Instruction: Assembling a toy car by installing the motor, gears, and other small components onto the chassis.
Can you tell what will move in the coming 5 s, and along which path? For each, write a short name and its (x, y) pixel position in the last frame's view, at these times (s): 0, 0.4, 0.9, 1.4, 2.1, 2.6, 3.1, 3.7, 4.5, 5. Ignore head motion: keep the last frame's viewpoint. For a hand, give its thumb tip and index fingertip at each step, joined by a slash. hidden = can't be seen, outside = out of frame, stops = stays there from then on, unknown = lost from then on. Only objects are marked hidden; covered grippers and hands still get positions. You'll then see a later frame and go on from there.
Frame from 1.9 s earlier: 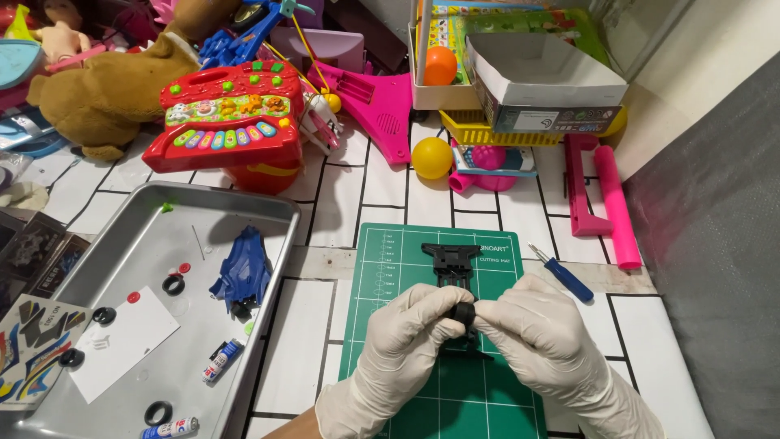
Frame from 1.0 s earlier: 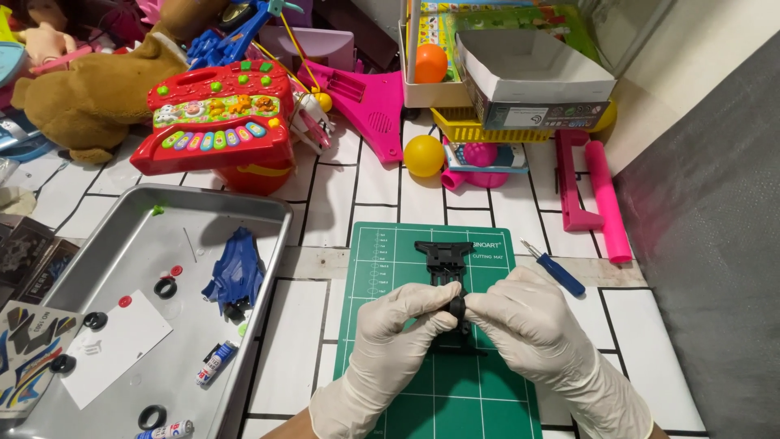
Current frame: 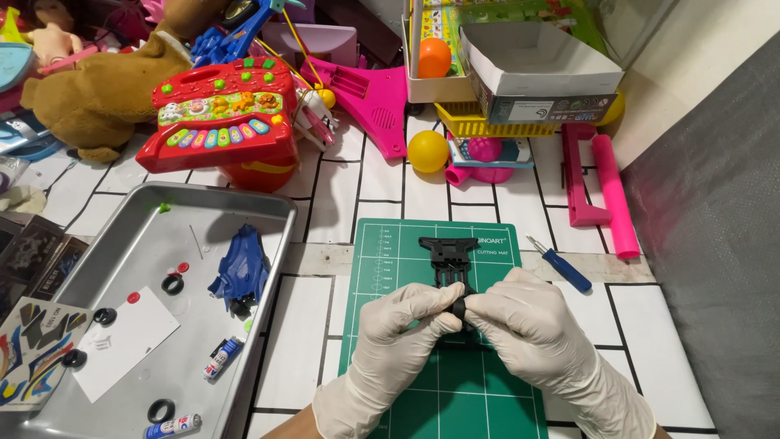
black wheel with metal axle: (459, 307) (461, 307) (463, 297) (447, 285) (446, 286) (457, 299) (452, 289) (449, 298) (457, 293) (493, 278)
left hand: (464, 327)/(459, 292) (466, 326)/(464, 294) (462, 311)/(466, 283) (446, 295)/(452, 266) (451, 304)/(452, 269) (466, 321)/(464, 282) (464, 312)/(450, 273) (460, 316)/(445, 291) (438, 316)/(442, 299) (242, 322)/(241, 300)
right hand: (468, 321)/(463, 315) (474, 323)/(467, 316) (473, 313)/(468, 308) (479, 304)/(477, 294) (474, 304)/(474, 294) (475, 304)/(475, 291) (481, 299)/(475, 270) (451, 322)/(446, 282) (475, 296)/(466, 287) (484, 283)/(475, 266)

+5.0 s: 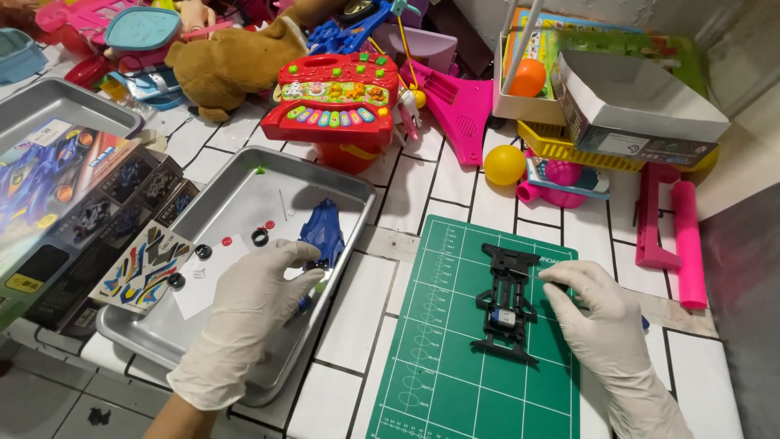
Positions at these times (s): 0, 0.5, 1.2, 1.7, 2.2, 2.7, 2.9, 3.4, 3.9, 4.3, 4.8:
black wheel with metal axle: (561, 293) (589, 289) (582, 291) (578, 288) (574, 282) (565, 279) (563, 279) (557, 278) (552, 277) stops
small black wheel: (310, 266) (311, 270) (329, 263) (477, 259) hidden hidden hidden hidden hidden hidden hidden
left hand: (318, 280)/(319, 261) (318, 284)/(313, 261) (335, 280)/(340, 253) (483, 268)/(488, 248) (484, 279)/(491, 258) (484, 280)/(491, 264) stops
right hand: (549, 296)/(543, 278) (577, 288)/(574, 282) (571, 290)/(565, 285) (559, 286)/(554, 277) (569, 290)/(565, 269) (562, 289)/(559, 267) (559, 290)/(557, 266) (562, 293)/(557, 266) (550, 290)/(547, 268) stops

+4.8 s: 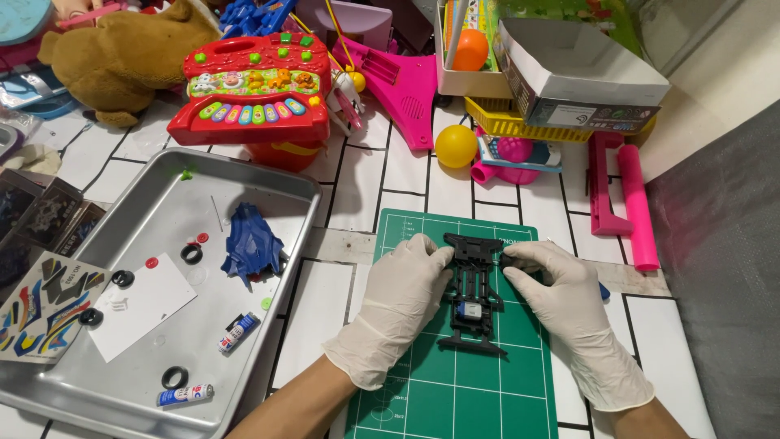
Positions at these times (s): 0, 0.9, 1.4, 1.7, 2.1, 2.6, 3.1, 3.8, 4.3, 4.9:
left hand: (444, 272)/(451, 258) (446, 273)/(455, 254) (449, 274)/(454, 252) (449, 270)/(446, 243) (440, 243)/(448, 248) (451, 267)/(457, 245) stops

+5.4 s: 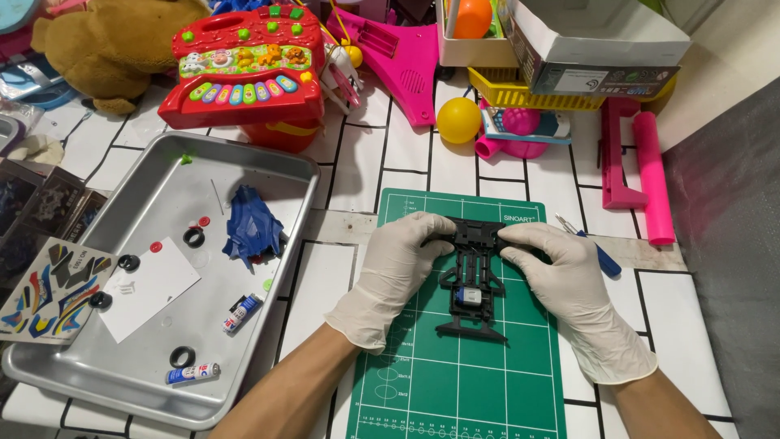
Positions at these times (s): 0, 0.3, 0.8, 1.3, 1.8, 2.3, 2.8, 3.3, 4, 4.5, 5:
black toy car chassis: (473, 279) (475, 280) (478, 283) (478, 279) (494, 282) (503, 290) (505, 288) (499, 290) (502, 285) (501, 277) (506, 289)
black wheel with metal axle: (503, 244) (503, 244) (503, 244) (505, 240) (521, 246) (537, 251) (538, 249) (534, 251) (538, 248) (536, 242) (543, 253)
small black wheel: (445, 239) (446, 241) (449, 243) (449, 239) (468, 244) (477, 252) (479, 245) (476, 245) (478, 239) (477, 235) (484, 245)
black rubber tire: (194, 237) (194, 237) (194, 237) (194, 237) (194, 237) (194, 237) (191, 234) (189, 231) (466, 231) (467, 234) (476, 245)
left hand: (453, 249)/(459, 232) (453, 253)/(461, 237) (452, 251)/(461, 239) (455, 248)/(463, 231) (476, 252)/(477, 230) (480, 257)/(484, 241) (269, 218)/(272, 191) (206, 246)/(188, 221) (475, 241)/(470, 213) (470, 247)/(467, 219) (479, 257)/(475, 226)
right hand: (504, 252)/(496, 235) (504, 253)/(495, 236) (506, 252)/(497, 236) (508, 253)/(499, 230) (508, 237)/(520, 193) (481, 260)/(512, 195) (478, 254)/(514, 191) (469, 255)/(512, 190) (470, 248)/(513, 185) (475, 246)/(509, 184) (476, 257)/(515, 191)

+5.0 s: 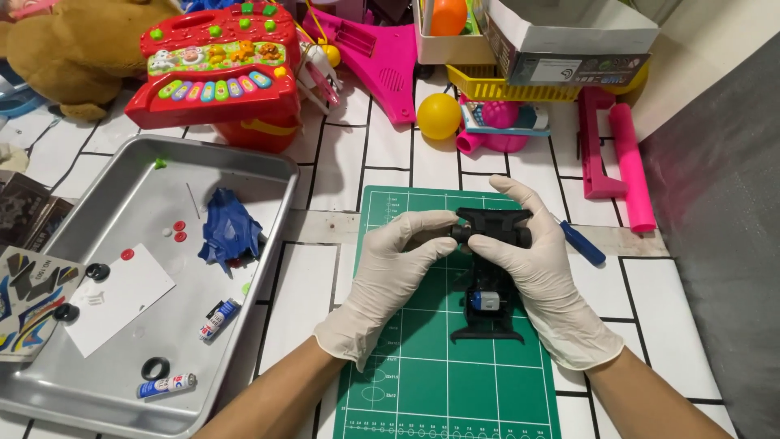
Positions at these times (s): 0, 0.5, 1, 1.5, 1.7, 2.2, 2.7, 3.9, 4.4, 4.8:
left hand: (461, 245)/(456, 214) (461, 244)/(454, 216) (456, 240)/(453, 213) (459, 245)/(456, 217) (464, 246)/(455, 216) (465, 245)/(460, 219) (458, 246)/(458, 218) (454, 243)/(451, 217) (456, 245)/(451, 227) (455, 246)/(453, 231)

